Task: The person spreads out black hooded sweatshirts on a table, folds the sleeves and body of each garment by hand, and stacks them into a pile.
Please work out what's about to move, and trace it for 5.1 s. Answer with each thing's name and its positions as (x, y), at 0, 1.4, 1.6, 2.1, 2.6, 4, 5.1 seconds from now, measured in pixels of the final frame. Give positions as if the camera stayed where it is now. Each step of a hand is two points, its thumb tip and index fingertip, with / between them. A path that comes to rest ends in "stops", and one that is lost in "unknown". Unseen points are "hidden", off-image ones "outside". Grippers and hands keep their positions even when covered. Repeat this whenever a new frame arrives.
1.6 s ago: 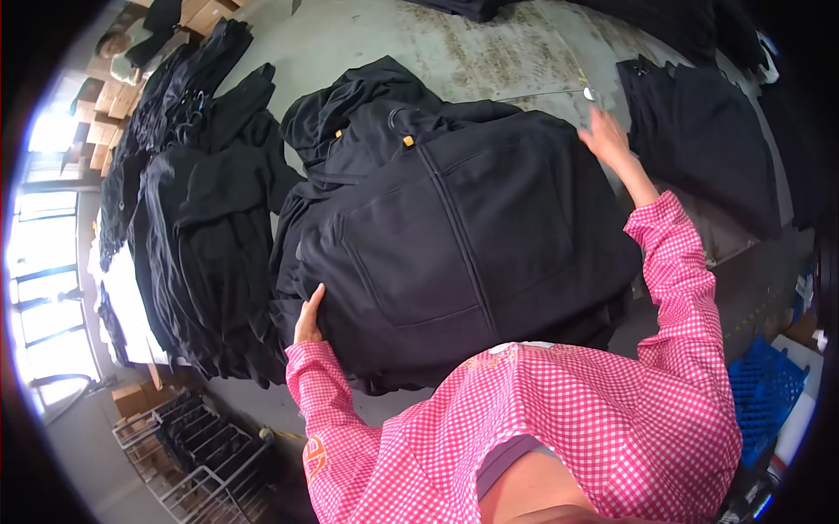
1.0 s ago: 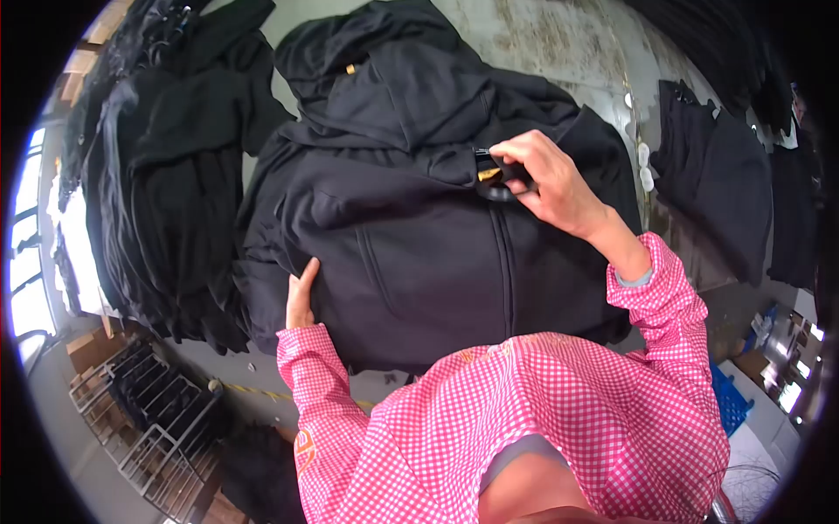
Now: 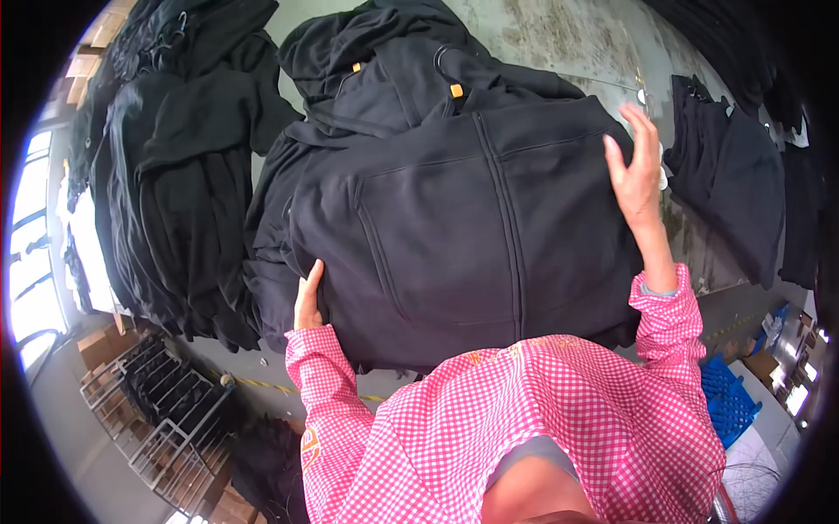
black zip hoodie with yellow size tag: (459, 236) (492, 239) (476, 216) (507, 252) (702, 228) (733, 198) (731, 233)
black hoodie with red size tag: (400, 92) (400, 92) (400, 92) (400, 92) (400, 92) (400, 92) (444, 239)
left hand: (317, 263)/(319, 256) (305, 310)/(307, 296) (316, 307)/(323, 295) (322, 258)/(330, 247) (255, 271)/(247, 237) (689, 192)/(671, 178) (388, 278)/(375, 256)
right hand: (612, 140)/(623, 112) (600, 208)/(610, 185) (616, 176)/(625, 164) (655, 211)/(642, 193) (738, 179)/(737, 147) (753, 195)/(758, 184) (530, 212)/(529, 172)

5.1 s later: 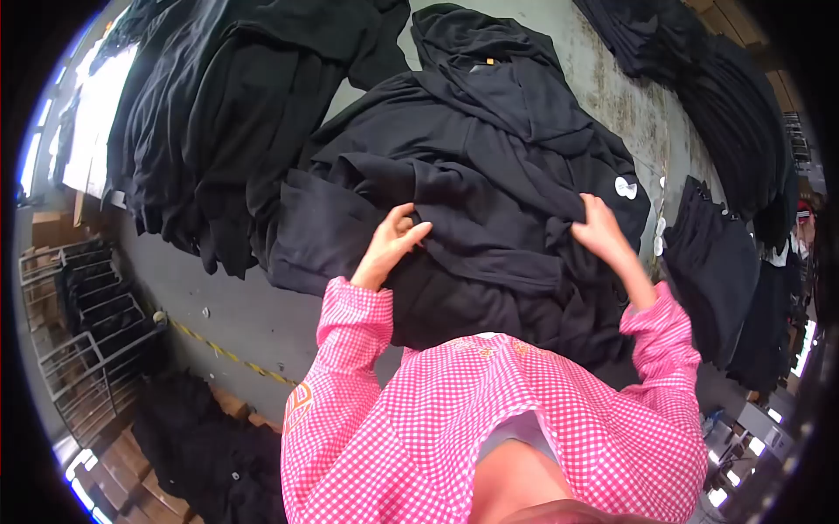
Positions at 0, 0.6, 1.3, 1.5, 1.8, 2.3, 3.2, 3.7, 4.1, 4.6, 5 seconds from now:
black hoodie with red size tag: (498, 210) (522, 221) (537, 220) (542, 213) (596, 206) (578, 179) (672, 158) (663, 163) (618, 146) (609, 139) (686, 176)
left hand: (425, 229)/(413, 208) (449, 242)/(444, 217) (475, 139)/(489, 115) (481, 110)/(501, 97) (522, 83)/(519, 64) (509, 144)/(522, 127) (578, 96)/(583, 88) (542, 50)/(540, 44) (552, 27)/(549, 25) (567, 1)/(559, 1) outside
right hand: (570, 217)/(576, 187) (634, 55)/(624, 43) (612, 299)/(613, 285) (664, 275)/(664, 262) (717, 185)/(709, 173) (672, 139)/(674, 126) (749, 87)/(741, 60) (726, 261)/(724, 236) (641, 225)/(651, 199) (635, 142)/(632, 155) (754, 201)/(760, 182)

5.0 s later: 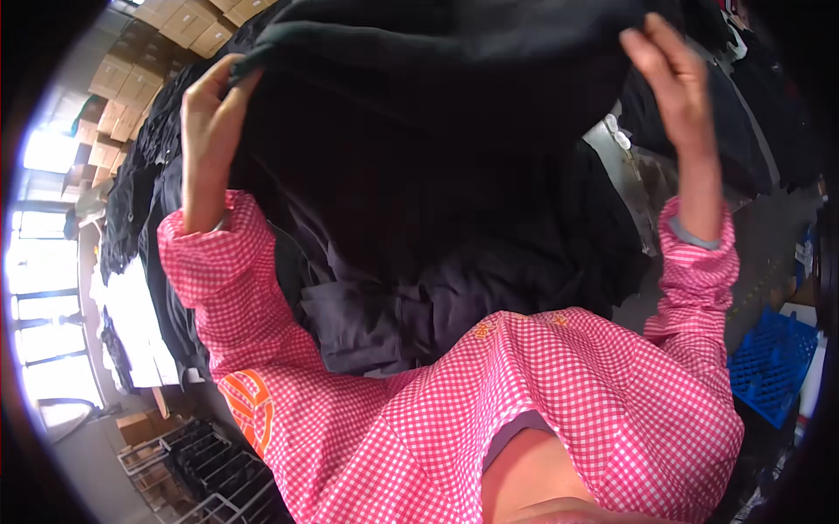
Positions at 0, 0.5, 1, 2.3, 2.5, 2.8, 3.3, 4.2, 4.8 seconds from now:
black hoodie with red size tag: (433, 144) (420, 213) (423, 203) (491, 207) (493, 203) (507, 210) (500, 197) (505, 195) (524, 190)
left hand: (252, 79)/(260, 69) (212, 155)/(198, 138) (273, 152)/(264, 141) (397, 123)/(378, 129) (400, 109)/(379, 117) (415, 123)/(394, 128) (451, 153)/(435, 161) (418, 148)/(417, 149) (494, 118)/(491, 95)
right hand: (619, 36)/(617, 7) outside (564, 36)/(558, 5) (529, 82)/(534, 76) (535, 68)/(538, 61) (542, 93)/(549, 72) (530, 197)/(534, 169) (566, 162)/(565, 155) (640, 190)/(643, 177)

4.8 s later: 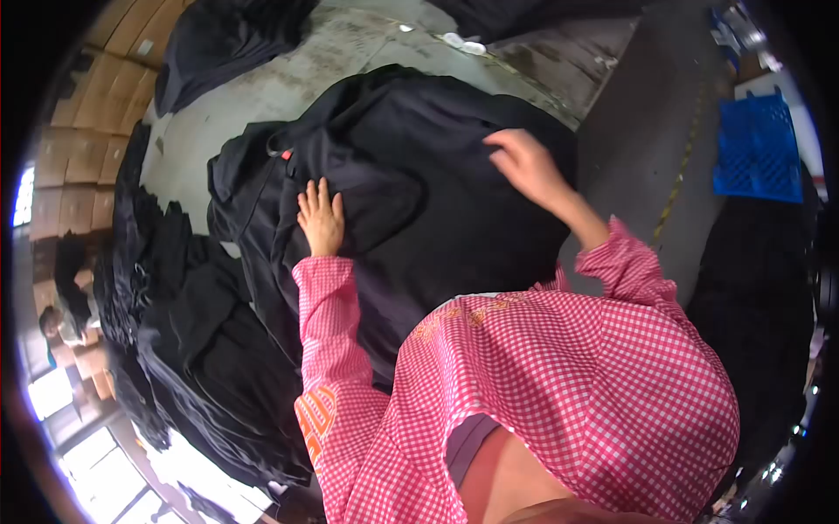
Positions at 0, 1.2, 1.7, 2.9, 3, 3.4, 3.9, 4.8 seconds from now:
black hoodie with red size tag: (426, 216) (451, 212) (462, 210) (404, 277) (434, 270) (431, 203) (423, 211) (451, 188)
left hand: (342, 197)/(325, 181) (396, 76)/(399, 71) (383, 70)/(383, 68) (351, 274)/(374, 258) (336, 286)/(364, 265) (342, 261)/(358, 245) (326, 282)/(321, 278) (399, 80)/(395, 93)
right hand: (501, 162)/(497, 146) (568, 179)/(562, 163) (641, 90)/(646, 94) outside (426, 45)/(433, 71) (503, 106)/(492, 90) (509, 135)/(501, 121) (511, 150)/(508, 145)

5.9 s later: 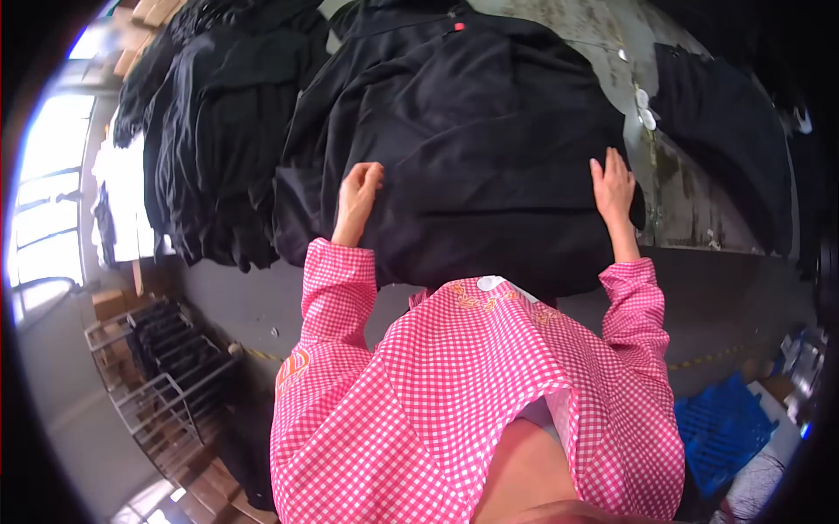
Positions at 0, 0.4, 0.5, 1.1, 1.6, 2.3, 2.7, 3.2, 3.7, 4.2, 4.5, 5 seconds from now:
black hoodie with red size tag: (492, 170) (492, 170) (492, 170) (492, 170) (492, 170) (492, 170) (492, 170) (492, 170) (467, 179) (456, 180) (457, 192) (421, 205)
black hoodie with yellow size tag: (341, 98) (341, 98) (341, 98) (349, 148) (332, 160) (331, 129) (320, 137) (296, 149) stops
left hand: (382, 165)/(387, 169) (364, 218)/(358, 211) (349, 219)/(335, 211) (358, 198)/(363, 186) (297, 197)/(296, 193) (233, 156)/(228, 164) (290, 138)/(287, 139) (370, 206)/(368, 212) (311, 171)/(304, 171) (289, 199)/(291, 200) (293, 261)/(293, 249) (227, 228)/(229, 223)
right hand: (594, 162)/(609, 147) (474, 198)/(472, 169) (490, 203)/(486, 177) (442, 225)/(431, 204) (465, 216)/(456, 195) (452, 204)/(440, 184) (435, 211)/(421, 194) (436, 213)/(426, 204) (432, 215)/(421, 203) (391, 131)/(381, 110) (397, 118)/(389, 94) (414, 111)/(413, 89)

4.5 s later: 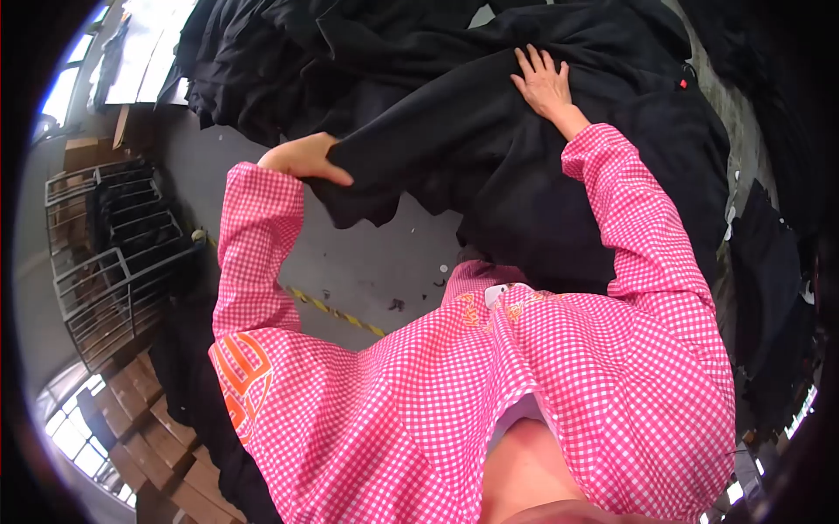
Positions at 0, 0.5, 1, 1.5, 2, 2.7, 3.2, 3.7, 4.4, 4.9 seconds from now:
black hoodie with red size tag: (564, 183) (582, 201) (573, 166) (561, 153) (536, 155) (562, 159) (607, 191) (618, 192) (599, 109) (595, 126)
left hand: (343, 179)/(343, 164) (280, 104)/(281, 100) (487, 112)/(490, 89) (428, 139)/(420, 124) (417, 144)/(419, 128) (435, 136)/(439, 124) (539, 136)/(527, 136) (550, 153)/(541, 150) (473, 185)/(466, 177) (465, 172)/(459, 166)
right hand: (513, 74)/(518, 47) (550, 79)/(554, 57) (657, 170)/(643, 162) (651, 155)/(650, 149) (638, 170)/(638, 169) (647, 205)/(651, 202) (591, 73)/(601, 68) (632, 73)/(636, 63) (681, 244)/(686, 236) (650, 246)/(648, 239)

